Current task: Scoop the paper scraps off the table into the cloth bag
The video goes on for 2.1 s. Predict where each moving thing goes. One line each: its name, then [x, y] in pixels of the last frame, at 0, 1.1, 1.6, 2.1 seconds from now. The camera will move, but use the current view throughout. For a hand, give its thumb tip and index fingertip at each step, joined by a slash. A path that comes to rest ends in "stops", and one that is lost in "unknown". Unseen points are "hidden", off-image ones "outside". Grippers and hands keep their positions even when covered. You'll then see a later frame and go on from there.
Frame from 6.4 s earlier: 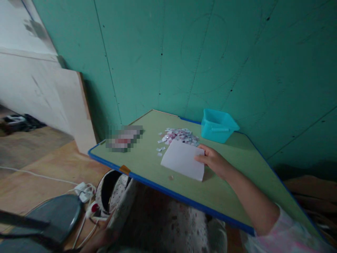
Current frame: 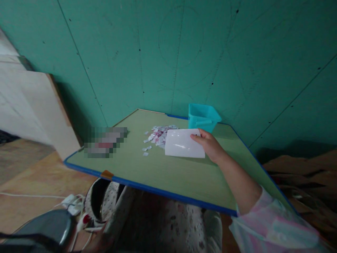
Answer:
white paper sheet: [184, 143] [173, 151] [160, 166] [160, 167]
right hand: [190, 135]/[189, 135] [180, 149]/[181, 147] [171, 160]/[170, 159] [170, 161]/[168, 159]

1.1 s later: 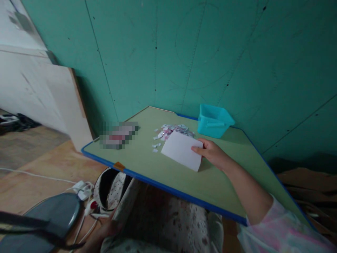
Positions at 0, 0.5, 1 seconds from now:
white paper sheet: [182, 150] [169, 164] [169, 165]
right hand: [190, 149]/[191, 148] [181, 160]/[179, 158] [180, 161]/[177, 158]

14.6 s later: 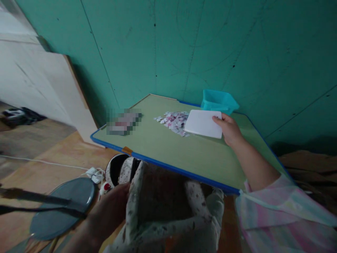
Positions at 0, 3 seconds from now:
white paper sheet: [203, 124] [192, 145]
right hand: [213, 117]/[212, 116] [199, 132]/[195, 130]

